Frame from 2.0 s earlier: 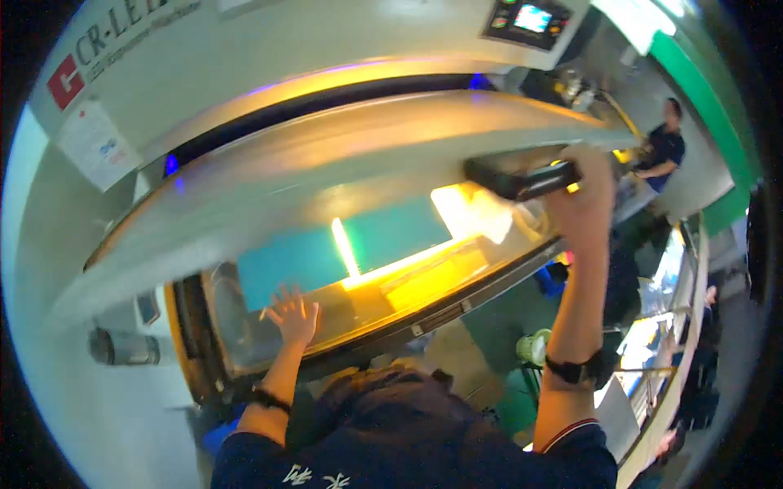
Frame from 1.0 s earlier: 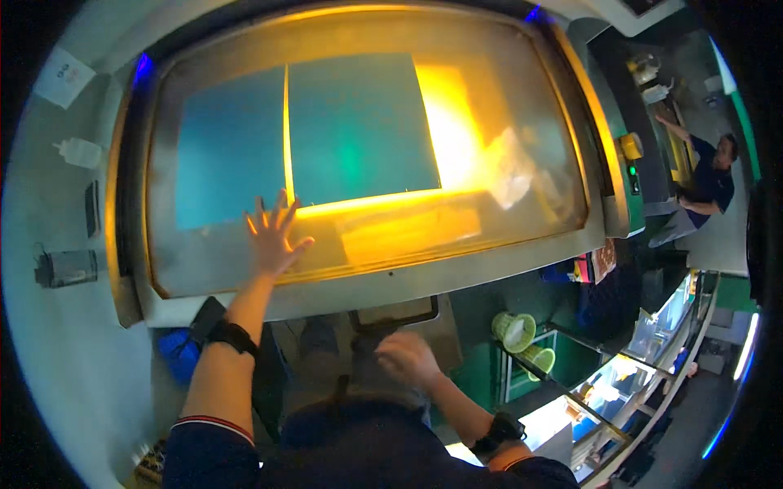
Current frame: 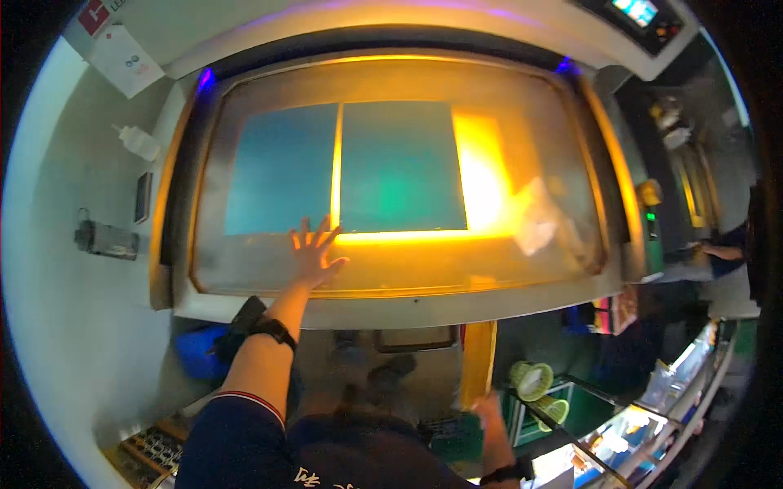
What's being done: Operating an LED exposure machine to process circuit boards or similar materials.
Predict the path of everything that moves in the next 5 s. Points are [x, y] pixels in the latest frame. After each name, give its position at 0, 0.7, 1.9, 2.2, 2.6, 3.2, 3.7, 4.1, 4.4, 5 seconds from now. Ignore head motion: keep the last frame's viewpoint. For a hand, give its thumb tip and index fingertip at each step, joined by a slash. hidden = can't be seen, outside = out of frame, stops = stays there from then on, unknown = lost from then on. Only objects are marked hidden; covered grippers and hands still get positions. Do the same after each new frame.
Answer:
long yellow cloth-wrapped squeegee: [477, 364] [409, 331] [260, 238] [304, 139] [353, 238] [421, 91] [454, 274] [464, 259] [453, 251] [400, 178]
left hand: [349, 261]/[340, 227] [343, 327]/[358, 284] [232, 273]/[251, 251] [266, 164]/[281, 141] [296, 271]/[310, 243] [371, 114]/[388, 91] [365, 307]/[388, 273] [391, 291]/[401, 257] [390, 295]/[395, 256] [337, 188]/[351, 170]
right hand: [476, 400]/[477, 391] [486, 337]/[474, 321] [335, 277]/[327, 257] [372, 161]/[357, 138] [414, 263]/[399, 241] [472, 111]/[456, 92] [502, 283]/[493, 267] [631, 251]/[656, 241] [623, 236]/[642, 222] [447, 193]/[434, 176]

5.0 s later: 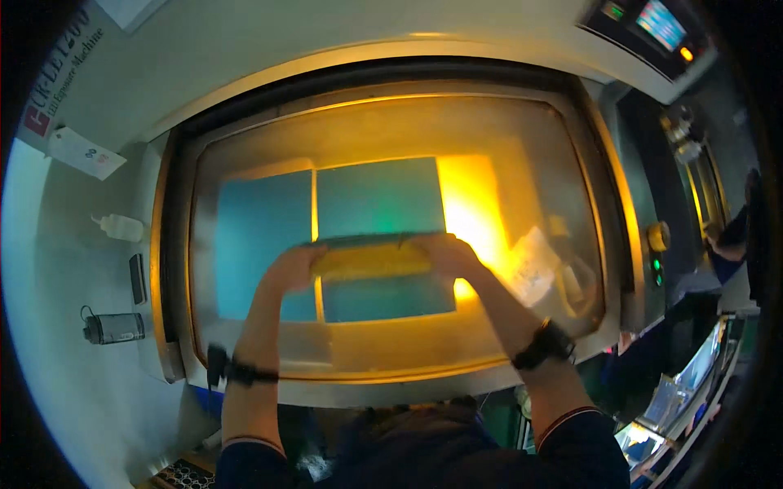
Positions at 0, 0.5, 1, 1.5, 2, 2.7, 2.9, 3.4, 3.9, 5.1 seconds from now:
glass exposure frame lid with black handle: hidden hidden hidden hidden hidden [383, 213] [379, 278] [335, 357] [143, 181] [143, 181]
long yellow cloth-wrapped squeegee: [377, 257] [359, 134] [373, 336] [395, 305] [404, 326] [417, 358] hidden hidden hidden hidden
dark circuit board: hidden hidden hidden hidden [271, 152] [271, 152] [271, 152] [271, 152] [302, 227] [401, 253]
light gray panel: hidden hidden hidden hidden [384, 133] [384, 133] [384, 133] [384, 133] [449, 225] outside
left hand: [313, 270]/[326, 246] [315, 159]/[323, 128] [312, 359]/[329, 328] [347, 333]/[360, 301] [364, 349]/[373, 319] [335, 359]/[360, 364] [333, 409]/[358, 419] outside [275, 325]/[229, 310] [285, 454]/[299, 426]
right hand: [430, 263]/[416, 243] [419, 134]/[398, 113] [432, 347]/[416, 326] [463, 315]/[445, 296] [471, 367]/[471, 348] [484, 394]/[482, 376] [453, 402]/[444, 388] [485, 303]/[497, 277] [472, 301]/[507, 286] outside

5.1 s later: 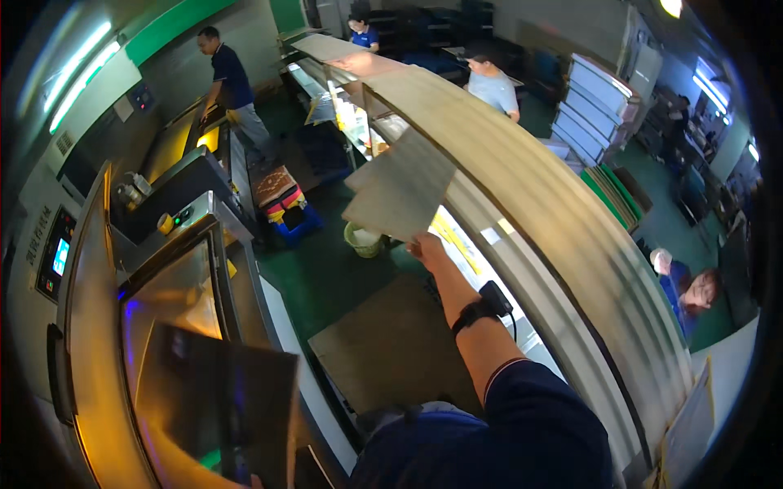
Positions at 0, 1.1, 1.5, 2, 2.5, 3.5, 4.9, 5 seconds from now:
glass exposure frame lid with black handle: [92, 342] [92, 342] [92, 342] [92, 342] [92, 342] [198, 433] [207, 420] [207, 420]
light gray panel: [401, 186] [391, 173] [391, 173] [391, 173] [391, 173] [391, 173] hidden hidden
green circuit board: hidden [593, 302] [368, 273] [224, 462] [215, 487] stops
left hand: [263, 474]/[252, 464] [500, 291]/[502, 285] [305, 380]/[302, 364] [292, 468]/[301, 462] [274, 479]/[260, 483] [262, 435]/[248, 434] unknown
right hand: [412, 233]/[409, 237] [542, 375]/[526, 396] [393, 404]/[379, 385] [238, 426]/[243, 427] [100, 409]/[69, 387] [300, 390]/[290, 384] [282, 367]/[279, 367] [285, 371]/[282, 371]

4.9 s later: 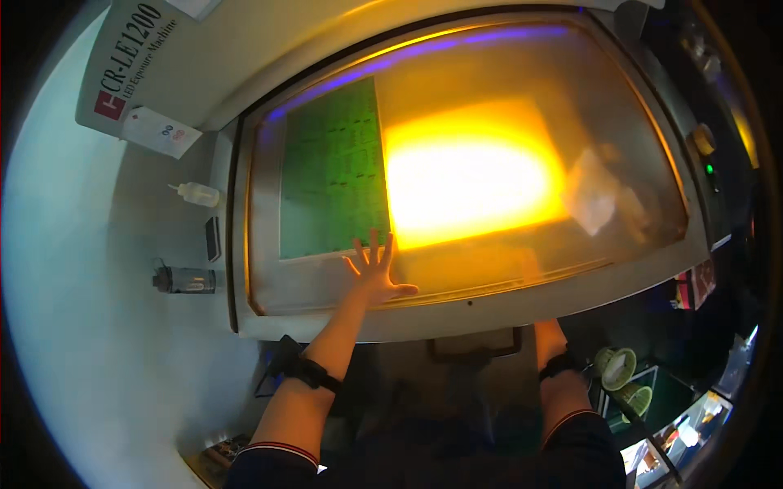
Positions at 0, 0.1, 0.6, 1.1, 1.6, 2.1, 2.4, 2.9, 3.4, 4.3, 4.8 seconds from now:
long yellow cloth-wrapped squeegee: hidden hidden [489, 278] [615, 394] [426, 309] [330, 224] [322, 119] [319, 110] [347, 298] [359, 112] [363, 89]
right hand: [509, 281]/[510, 274] [503, 283]/[504, 275] [519, 319]/[523, 307] [573, 437]/[582, 425] [503, 315]/[478, 296] [389, 223]/[370, 204] [376, 108]/[351, 98] [365, 100]/[344, 90] [393, 299]/[374, 274] [412, 101]/[390, 92] [415, 79]/[391, 69]

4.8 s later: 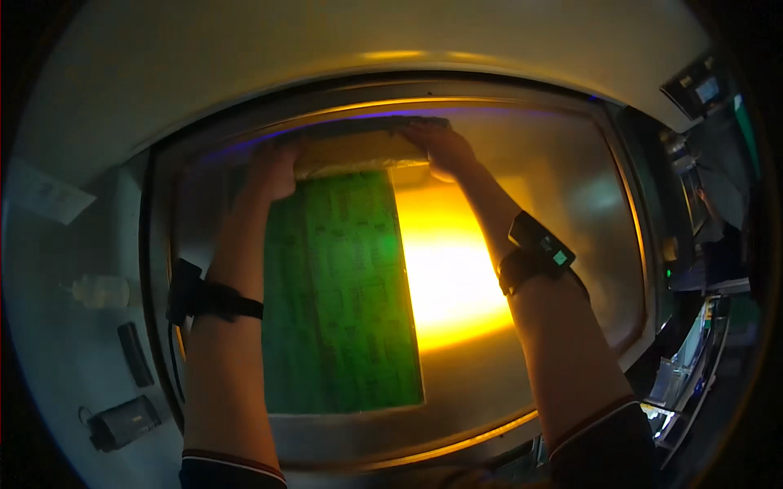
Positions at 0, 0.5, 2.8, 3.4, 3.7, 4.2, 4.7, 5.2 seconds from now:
long yellow cloth-wrapped squeegee: [355, 147] [427, 426] [443, 424] [368, 182] [463, 331] [459, 422] [479, 389] [478, 365]
left hand: [284, 169]/[303, 141] [339, 460]/[354, 424] [384, 451]/[383, 416] [313, 241]/[301, 200] [379, 350]/[391, 318] [391, 441]/[401, 409] [421, 452]/[413, 425] [392, 459]/[386, 438]
right hand: [431, 149]/[400, 126] [479, 417]/[462, 402] [565, 366]/[576, 346] [527, 444]/[560, 429] [522, 433]/[558, 404] [498, 404]/[486, 392] [507, 383]/[500, 373] [472, 359]/[467, 338]

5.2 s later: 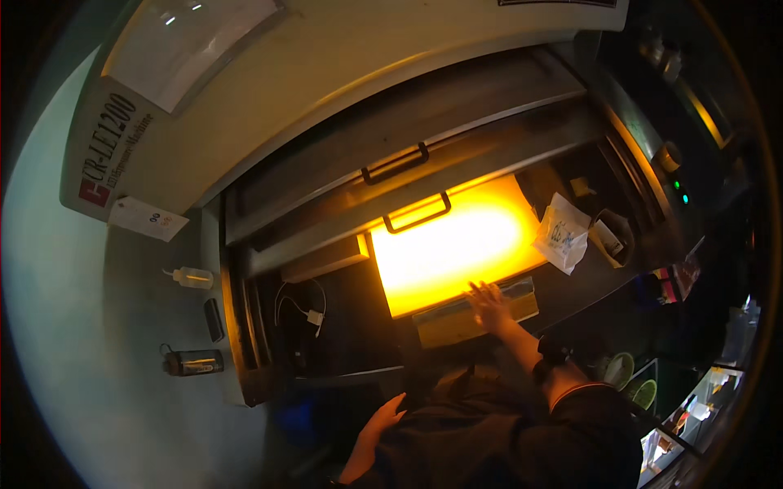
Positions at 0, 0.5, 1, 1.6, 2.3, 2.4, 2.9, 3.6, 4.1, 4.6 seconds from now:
glass exposure frame lid with black handle: [410, 189] [410, 208] [385, 270] [343, 310] [342, 260] [301, 287] [288, 250] stops
teal panel: hidden [309, 311] [309, 311] [309, 311] [309, 311] [309, 311] [313, 318] [371, 335] outside outside
teal panel: hidden [429, 234] [429, 234] [429, 234] [466, 249] [478, 243] [380, 291] [391, 330] outside outside
left hand: [406, 412]/[404, 392] [363, 412]/[361, 393] [341, 406]/[336, 376] [191, 423]/[197, 366] [147, 400]/[144, 341] [152, 402]/[146, 345] [292, 315]/[276, 296] [335, 378]/[328, 348] [426, 438]/[441, 415] outside
right hand: [476, 315]/[465, 293] [436, 322]/[450, 312] [441, 397]/[471, 387] [489, 321]/[496, 305] [527, 267]/[544, 254] [528, 261]/[542, 248] [414, 294]/[414, 287] [406, 389]/[413, 387] outside outside

